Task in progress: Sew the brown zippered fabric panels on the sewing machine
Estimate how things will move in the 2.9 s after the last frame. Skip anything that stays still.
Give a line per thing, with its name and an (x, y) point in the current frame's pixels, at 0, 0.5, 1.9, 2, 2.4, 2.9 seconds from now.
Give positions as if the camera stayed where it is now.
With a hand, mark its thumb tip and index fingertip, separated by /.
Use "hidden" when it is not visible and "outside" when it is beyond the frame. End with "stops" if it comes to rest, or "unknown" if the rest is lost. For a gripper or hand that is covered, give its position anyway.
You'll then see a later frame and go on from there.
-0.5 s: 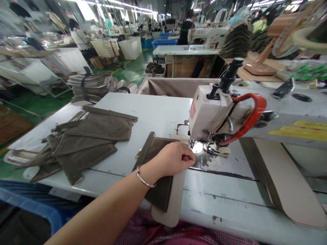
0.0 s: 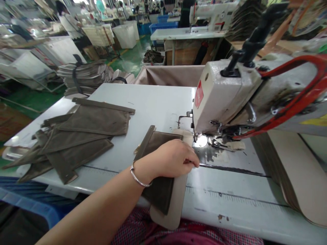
brown zippered panel with beige backing: (162, 180) (162, 180) (162, 180) (162, 180) (161, 163) (162, 190)
pink thread snips: hidden hidden (180, 152) (180, 152) (218, 193) (208, 205)
left hand: (190, 164)/(199, 171) (189, 156)/(193, 158) (183, 138)/(184, 139) (183, 135)/(184, 137) (172, 134)/(171, 130) (159, 176)/(156, 145)

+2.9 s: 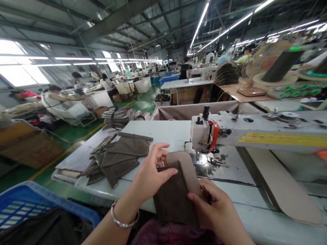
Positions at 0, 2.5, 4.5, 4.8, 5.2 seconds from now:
brown zippered panel with beige backing: (176, 193) (192, 221) (194, 226) (197, 228) (192, 218)
pink thread snips: (206, 196) (203, 220) hidden hidden outside
left hand: (175, 171)/(173, 154) (176, 229)/(178, 237) (177, 236)/outside (178, 233)/(175, 241) (182, 235)/(178, 244)
right hand: (190, 194)/(189, 193) (207, 226)/(195, 200) unknown

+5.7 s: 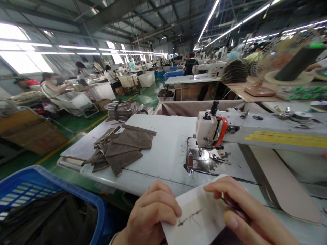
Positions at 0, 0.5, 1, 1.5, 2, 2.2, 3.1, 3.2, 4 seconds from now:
brown zippered panel with beige backing: (198, 218) (193, 227) (201, 216) (197, 231) (186, 212) (186, 212) (192, 199) (190, 209) (193, 215)
pink thread snips: (236, 208) (216, 240) (263, 195) (225, 226) (226, 218) (212, 196) (215, 218) (220, 226) (203, 187)
left hand: (182, 218)/(178, 225) (188, 225)/(184, 228) (181, 218)/(178, 225) (183, 220)/(176, 222) (179, 184)/(171, 169) (178, 181)/(171, 168) (182, 182)/(178, 175) (183, 183)/(179, 176) (181, 183)/(181, 171)
right hand: (221, 207)/(212, 201) (215, 228)/(203, 228) (241, 195)/(241, 191) (228, 219)/(218, 217) (215, 211)/(206, 209) (209, 206)/(203, 188) (197, 211)/(193, 208) (199, 216)/(197, 216) (213, 195)/(196, 181)

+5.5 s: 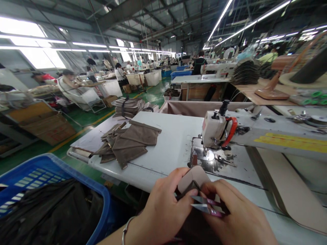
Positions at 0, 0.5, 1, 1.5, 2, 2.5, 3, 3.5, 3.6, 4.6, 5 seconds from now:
brown zippered panel with beige backing: (195, 219) (196, 214) (196, 211) (198, 214) (197, 210) (181, 196) (187, 188) (188, 189) (187, 190) (188, 186) (187, 186)
pink thread snips: (211, 207) (215, 203) (221, 198) (210, 189) (228, 188) (229, 165) (254, 176) stops
left hand: (193, 193)/(194, 175) (187, 180)/(189, 166) (191, 182)/(188, 172) (194, 187)/(192, 174) (193, 184)/(191, 169) (200, 170)/(204, 163) (206, 159)/(208, 159) (208, 166)/(209, 168) (208, 164)/(208, 167) (205, 160)/(206, 161) (204, 161)/(205, 163)

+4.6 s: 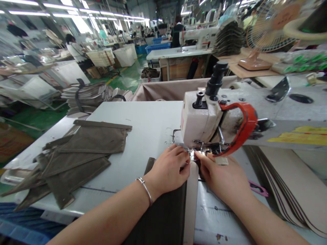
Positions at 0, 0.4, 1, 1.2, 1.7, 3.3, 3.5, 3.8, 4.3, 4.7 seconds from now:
brown zippered panel with beige backing: (169, 211) (167, 211) (167, 211) (167, 211) (168, 210) (178, 202) (178, 201) (178, 198) (179, 195) (177, 194)
left hand: (190, 165)/(190, 165) (189, 166)/(190, 167) (190, 165)/(199, 159) (190, 165)/(196, 157) (191, 166)/(191, 160) (186, 169)/(192, 161) (186, 168)/(192, 160) (186, 165)/(191, 157) outside (180, 222)/(184, 214)
right hand: (204, 162)/(198, 155) (201, 162)/(197, 156) (201, 168)/(195, 165) (201, 166)/(194, 162) (205, 156)/(205, 155) (201, 174)/(193, 162) (201, 173)/(193, 161) (201, 171)/(192, 159) (223, 213)/(214, 223) (188, 184)/(187, 190)

